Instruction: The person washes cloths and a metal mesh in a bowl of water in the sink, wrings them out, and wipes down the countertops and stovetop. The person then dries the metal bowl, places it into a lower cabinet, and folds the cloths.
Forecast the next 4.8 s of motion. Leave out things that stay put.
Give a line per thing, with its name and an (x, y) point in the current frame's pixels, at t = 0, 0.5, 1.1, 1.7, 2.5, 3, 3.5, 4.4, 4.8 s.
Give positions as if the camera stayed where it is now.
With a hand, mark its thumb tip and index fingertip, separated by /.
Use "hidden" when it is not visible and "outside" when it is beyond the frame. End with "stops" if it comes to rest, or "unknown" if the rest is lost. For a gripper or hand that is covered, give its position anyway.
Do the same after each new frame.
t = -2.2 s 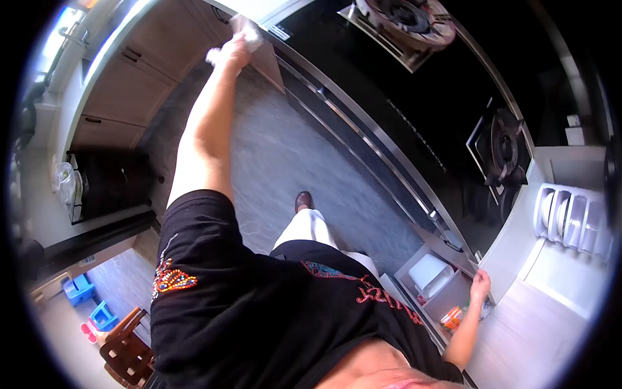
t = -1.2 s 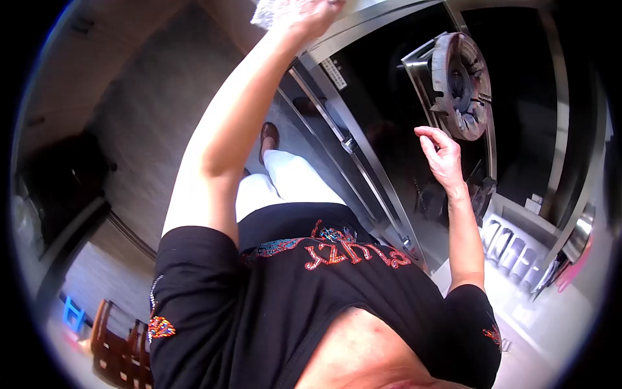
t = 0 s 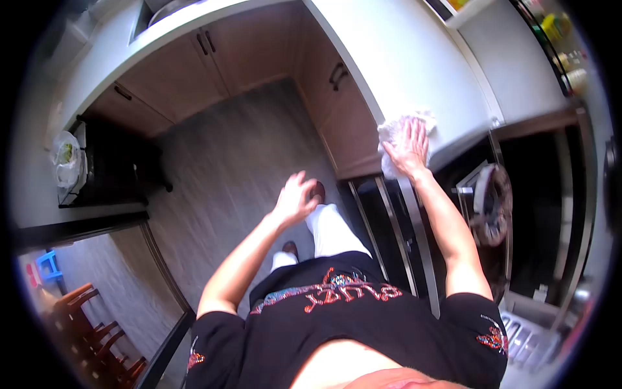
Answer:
white cloth: (404, 142) (331, 15) outside (150, 35) outside outside (137, 16) (114, 53) (139, 14)
left hand: (313, 203)/(314, 180) (294, 101)/(290, 94) (215, 112)/(215, 110) (134, 67)/(136, 62) (122, 51)/(118, 49) (122, 52)/(117, 49) (120, 52)/(114, 51) (92, 83)/(92, 79) (108, 56)/(108, 51)
right hand: (386, 145)/(410, 120) (319, 16)/(328, 1) outside (148, 37)/(148, 27) outside outside (127, 19)/(128, 16) (120, 53)/(110, 55) (138, 9)/(136, 12)

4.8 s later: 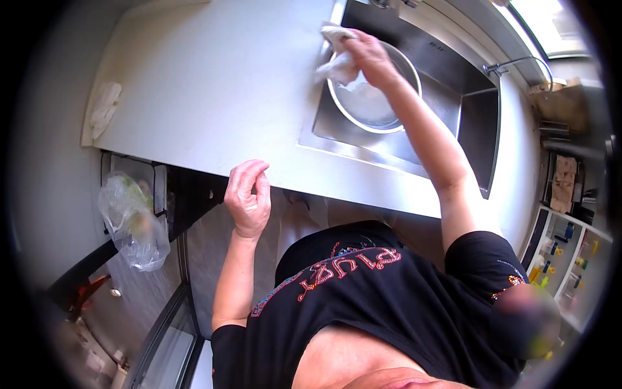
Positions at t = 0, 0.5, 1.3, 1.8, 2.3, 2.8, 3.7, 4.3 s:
white cloth: (338, 54) (404, 88) (375, 94) (370, 87) (387, 94) (435, 96) (414, 93) (392, 94)
left hand: (260, 172)/(265, 166) (413, 102)/(402, 90) (376, 93)/(363, 83) (358, 81)/(351, 80) (374, 75)/(380, 85) (438, 101)/(443, 100) (421, 102)/(417, 107) (392, 114)/(383, 109)
right hand: (343, 43)/(335, 38) (408, 69)/(397, 69) (379, 92)/(381, 86) (383, 89)/(382, 87) (402, 109)/(397, 103) (447, 84)/(423, 72) (414, 63)/(406, 62) (405, 71)/(399, 72)

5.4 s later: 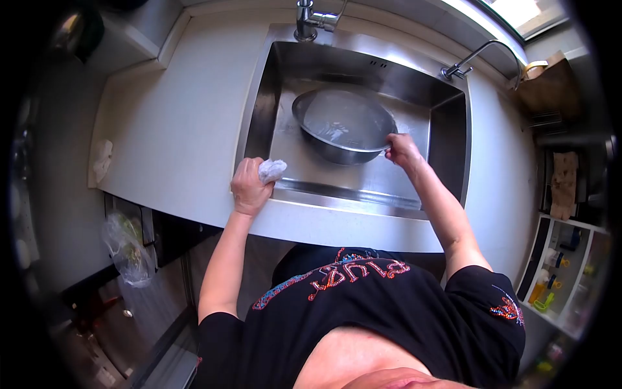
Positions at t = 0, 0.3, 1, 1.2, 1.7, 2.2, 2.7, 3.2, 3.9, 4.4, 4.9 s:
white cloth: (270, 170) (272, 170) (271, 169) (271, 169) (271, 169) (328, 153) (330, 128) (403, 106) (434, 88) (356, 102) (393, 118)
round stainless steel bowl: (345, 124) (373, 136) (397, 138) (402, 121) (319, 121) (339, 119) (344, 113) (322, 119) (333, 120) (344, 118) (348, 106)
left hand: (273, 175)/(265, 165) (273, 174)/(264, 165) (273, 173)/(262, 165) (271, 172)/(262, 164) (274, 173)/(264, 163) (333, 165)/(330, 144) (337, 140)/(333, 118) (326, 114)/(314, 105) (306, 99)/(315, 108) (328, 97)/(331, 112) (301, 96)/(319, 111)
right hand: (385, 137)/(385, 139) (416, 130)/(416, 130) (392, 114)/(389, 107) (400, 102)/(397, 85) (353, 145)/(355, 144) (349, 79)/(352, 84) (338, 136)/(332, 118) (415, 119)/(412, 115) (482, 92)/(479, 86) (340, 114)/(349, 75) (388, 103)/(376, 103)

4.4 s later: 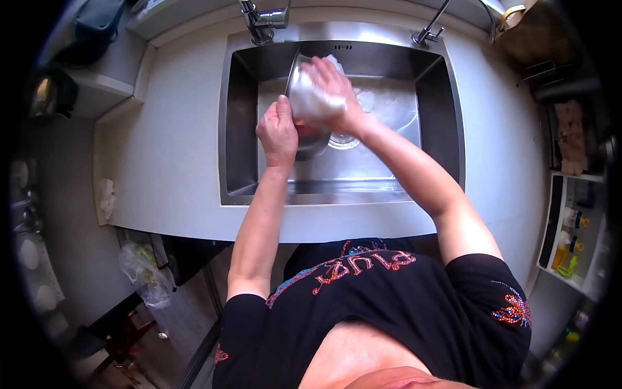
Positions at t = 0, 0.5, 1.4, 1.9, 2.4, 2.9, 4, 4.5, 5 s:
white cloth: (316, 93) (369, 99) (289, 108) (438, 86) (483, 117) stops
round stainless steel bowl: (311, 112) (315, 98) (316, 115) (321, 115) (338, 115) (309, 132) (265, 121) (257, 123) (264, 125)
left hand: (282, 97)/(293, 110) (252, 104)/(275, 113) (262, 113)/(281, 101) (246, 130)/(264, 117) (267, 112)/(283, 106) (252, 126)/(268, 119) (218, 130)/(230, 119) (205, 136)/(216, 125) (209, 134)/(221, 125)
right hand: (302, 109)/(300, 69) (361, 85)/(349, 88) (311, 105)/(307, 86) (449, 86)/(443, 79) (490, 135)/(497, 126) (345, 193)/(331, 187) (325, 142)/(328, 147) (357, 131)/(356, 134) (364, 140)/(363, 143)

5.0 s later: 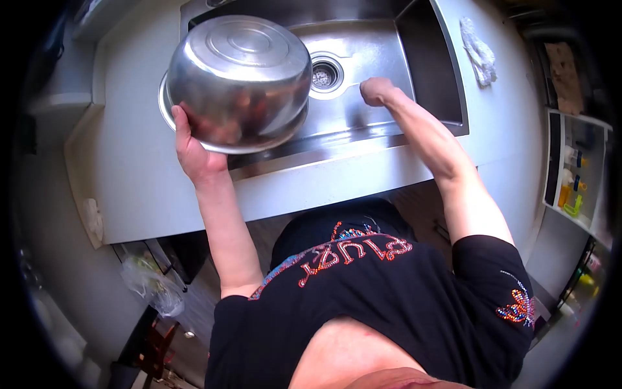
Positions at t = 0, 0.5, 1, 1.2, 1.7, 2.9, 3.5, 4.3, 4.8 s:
round stainless steel bowl: (237, 85) (252, 88) (354, 90) (410, 128) (445, 290) (420, 240) (422, 164) (436, 180) hidden
brown cabinet door with black handle: hidden hidden (413, 235) (413, 235) (413, 235) (408, 205) (373, 156) (413, 196) (441, 197)
left hand: (174, 111)/(187, 96) (190, 103)/(205, 87) (358, 168)/(359, 166) (399, 218)/(400, 207) (420, 313)/(422, 309) (395, 232)/(394, 221) (358, 185)/(358, 176) (379, 227)/(383, 215) (434, 240)/(443, 227)
right hand: (352, 85)/(351, 88) (399, 69)/(390, 71) (449, 170)/(418, 139) (452, 209)/(437, 193) (416, 280)/(417, 281) (391, 252)/(389, 252) (414, 179)/(413, 177) (382, 222)/(379, 219) (411, 264)/(410, 257)

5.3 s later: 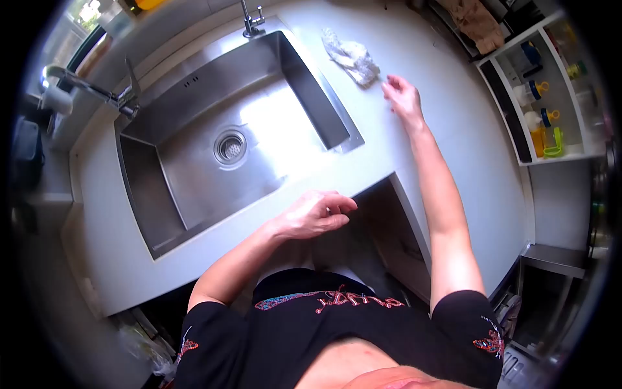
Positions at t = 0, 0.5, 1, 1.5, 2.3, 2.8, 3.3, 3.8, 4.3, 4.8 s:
white cloth: (351, 58) (387, 67) (376, 134) (383, 121) (376, 110) (384, 109) (377, 103) (397, 91) (405, 92) (419, 98)
left hand: (345, 219)/(353, 206) (336, 99)/(336, 78) (373, 98)/(366, 106) (369, 103)/(361, 89) (363, 71)/(359, 74) (365, 75)/(360, 70) (381, 66)/(379, 62) (366, 73)/(372, 66) (375, 68)/(377, 70) (394, 88)/(400, 95)
right hand: (384, 87)/(385, 84) (396, 35)/(391, 35) (417, 113)/(416, 107) (416, 79)/(412, 80) (405, 90)/(402, 92) (417, 80)/(413, 80) (374, 83)/(376, 78) (439, 52)/(436, 53) (450, 56)/(443, 56) (453, 54)/(443, 47)

